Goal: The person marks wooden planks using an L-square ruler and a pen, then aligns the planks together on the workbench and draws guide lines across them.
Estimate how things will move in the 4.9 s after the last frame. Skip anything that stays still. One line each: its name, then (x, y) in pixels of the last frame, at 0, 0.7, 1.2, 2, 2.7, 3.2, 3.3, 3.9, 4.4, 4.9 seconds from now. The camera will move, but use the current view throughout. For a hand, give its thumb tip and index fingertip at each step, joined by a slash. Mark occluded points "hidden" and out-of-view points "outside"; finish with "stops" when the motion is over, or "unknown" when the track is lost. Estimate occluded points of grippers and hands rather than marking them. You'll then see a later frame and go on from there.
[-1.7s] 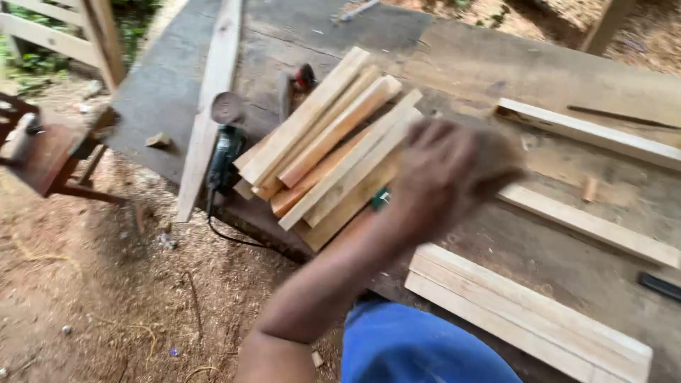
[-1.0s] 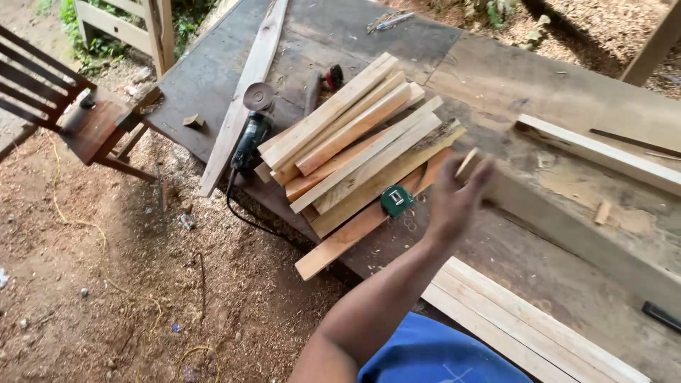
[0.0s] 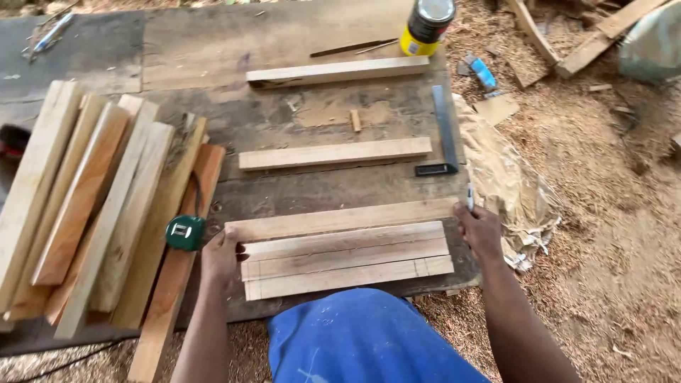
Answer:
pale tan wooden plank: (343, 220) (351, 219) stops
white pen: (470, 199) (487, 221) (467, 211) (450, 205) (449, 208) (449, 207) (453, 210) (449, 207) (450, 209) (455, 212)
left hand: (231, 229)/(241, 234) (242, 232)/(232, 226) (242, 239)/(235, 220) (257, 224)/(245, 225) (255, 229)/(244, 225) (249, 232)/(245, 224) (249, 230)/(244, 224) (246, 230)/(240, 225) (245, 230)/(242, 224) (253, 228)/(247, 224)
right hand: (457, 206)/(456, 218) (466, 224)/(463, 215) (453, 222)/(458, 205) (444, 209)/(452, 215) (444, 214)/(451, 213) stops

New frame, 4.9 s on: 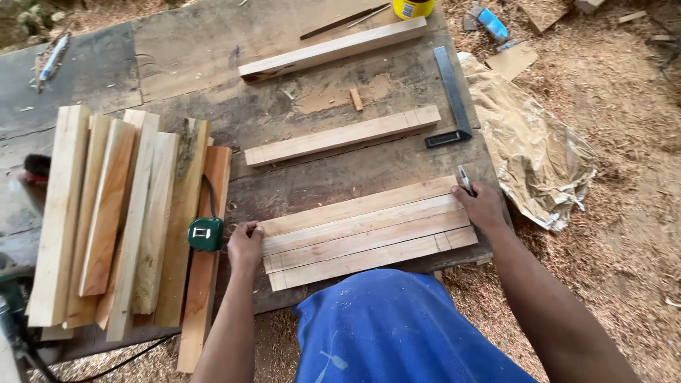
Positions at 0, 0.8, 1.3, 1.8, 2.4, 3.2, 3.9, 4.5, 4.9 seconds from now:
pale tan wooden plank: (359, 205) (370, 202) (370, 204) (338, 202) stops
metal L-square with black handle: (454, 101) (454, 101) (454, 101) (454, 101) (440, 91) (387, 159) (257, 267) (264, 263) (264, 260)
white pen: (465, 180) (391, 269) (391, 269) (379, 273) (455, 119) (409, 187) (350, 259) (352, 232) (332, 234)
left hand: (260, 228)/(254, 224) (375, 212)/(359, 191) (373, 215)/(359, 193) (364, 220)/(346, 192) (376, 254)/(359, 219) (348, 256)/(329, 221) (263, 310)/(270, 295) (281, 299)/(284, 296) (283, 296)/(288, 293)
right hand: (453, 190)/(461, 191) (386, 278)/(389, 275) (385, 272)/(395, 271) (379, 277)/(385, 275) (431, 136)/(465, 120) (398, 203)/(402, 208) (348, 275)/(348, 270) (349, 249)/(351, 244) (333, 241)/(336, 240)

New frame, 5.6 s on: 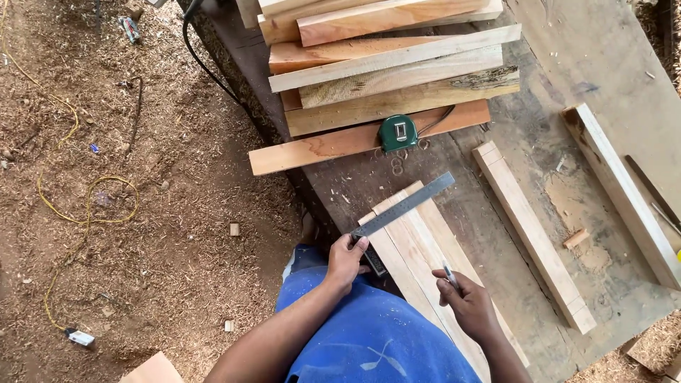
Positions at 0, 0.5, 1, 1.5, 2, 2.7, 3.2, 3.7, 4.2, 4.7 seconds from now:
metal L-square with black handle: (397, 211) (395, 208) (395, 209) (398, 209) (400, 207) (401, 207) (379, 196) (402, 208) stops
white pen: (450, 276) (446, 279) (445, 281) (444, 280) (449, 252) (462, 247) stops
left hand: (366, 237)/(367, 239) (364, 235)/(366, 236) (364, 235)/(367, 238) (368, 234)/(369, 236) (372, 236)/(371, 236) (374, 235)/(371, 236) (351, 231)/(351, 229) (370, 236)/(370, 235) stops
right hand: (439, 282)/(435, 277) (436, 282)/(432, 278) (434, 284)/(432, 282) (434, 284)/(431, 282) (427, 272)/(449, 248) (441, 261)/(464, 242) (442, 257)/(465, 235) (439, 257)/(463, 236) stops

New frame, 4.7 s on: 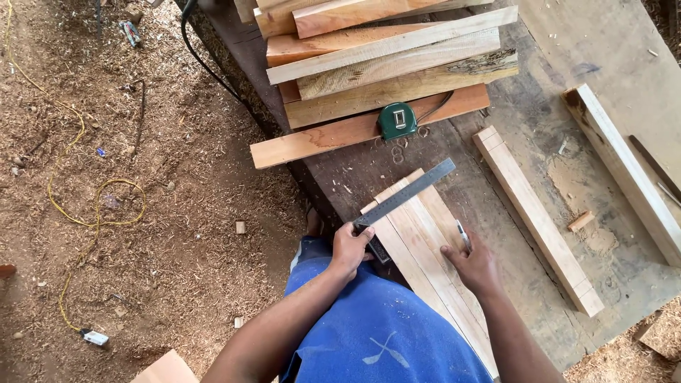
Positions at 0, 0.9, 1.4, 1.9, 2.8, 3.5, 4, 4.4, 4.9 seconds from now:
metal L-square with black handle: (398, 198) (400, 193) (395, 199) (406, 188) (391, 196) (424, 168) (492, 233) (490, 253) (489, 260)
white pen: (463, 234) (463, 230) (435, 198) (384, 199) (454, 199) (518, 293) outside outside outside
left hand: (372, 227)/(371, 227) (373, 224)/(372, 223) (370, 228)/(367, 227) (370, 228)/(364, 229) (366, 229)/(364, 227) (397, 224)/(389, 208) (454, 294)/(452, 270) (450, 308)/(455, 287) (446, 308)/(453, 290)
right hand: (440, 251)/(464, 229) (441, 246)/(466, 226) (433, 196)/(424, 197) (372, 203)/(373, 201) (443, 198)/(438, 206) (504, 291)/(500, 290) (511, 382)/(505, 381) outside outside/(485, 382)

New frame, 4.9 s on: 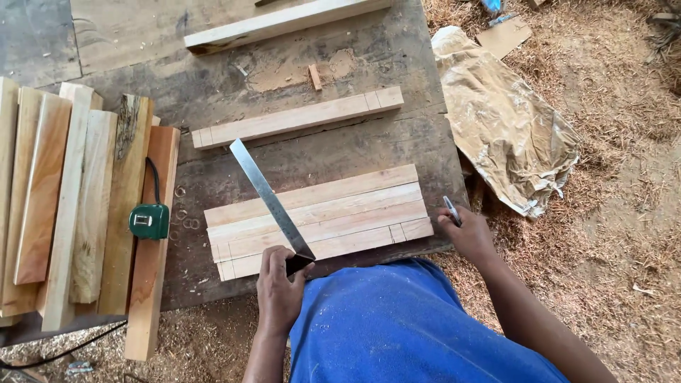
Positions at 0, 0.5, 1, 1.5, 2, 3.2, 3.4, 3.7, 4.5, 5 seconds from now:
metal L-square with black handle: (276, 209) (296, 208) (312, 216) (311, 216) (310, 218) (309, 207) (305, 203) (296, 199) (296, 199) (295, 149)
left hand: (309, 263)/(290, 253) (317, 268)/(305, 254) (331, 275)/(317, 259) (327, 277)/(315, 262) (327, 280)/(314, 265) (323, 265)/(313, 251) (319, 257)/(311, 242) (316, 250)/(305, 237) (318, 248)/(303, 237) (310, 202)/(302, 189)

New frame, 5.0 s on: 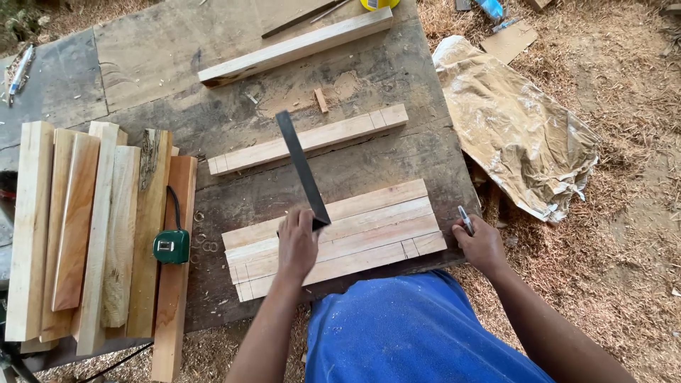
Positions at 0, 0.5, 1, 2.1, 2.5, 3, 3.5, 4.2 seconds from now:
wooden plank with pen lines: (344, 266) (344, 266) (344, 266) (306, 210) (300, 193) (294, 192) (290, 187) (305, 194)
metal L-square with black handle: (305, 176) (302, 142) (301, 135) stops
white pen: (466, 220) (463, 236) (427, 259) (428, 162) (408, 147) (411, 159) (410, 154) (411, 149)
left hand: (321, 227)/(311, 216) (302, 186)/(298, 172) (304, 211)/(296, 204) (212, 238)/(190, 228) (205, 226)/(198, 214) (199, 228)/(194, 220) (200, 226)/(195, 220) (211, 221)/(208, 218)
right hand: (456, 227)/(458, 229) (455, 243)/(461, 251) (416, 266)/(414, 269) (416, 176)/(424, 172) (399, 160)/(409, 157) (397, 164)/(408, 161) (397, 159)/(406, 158) (401, 158)/(414, 166)

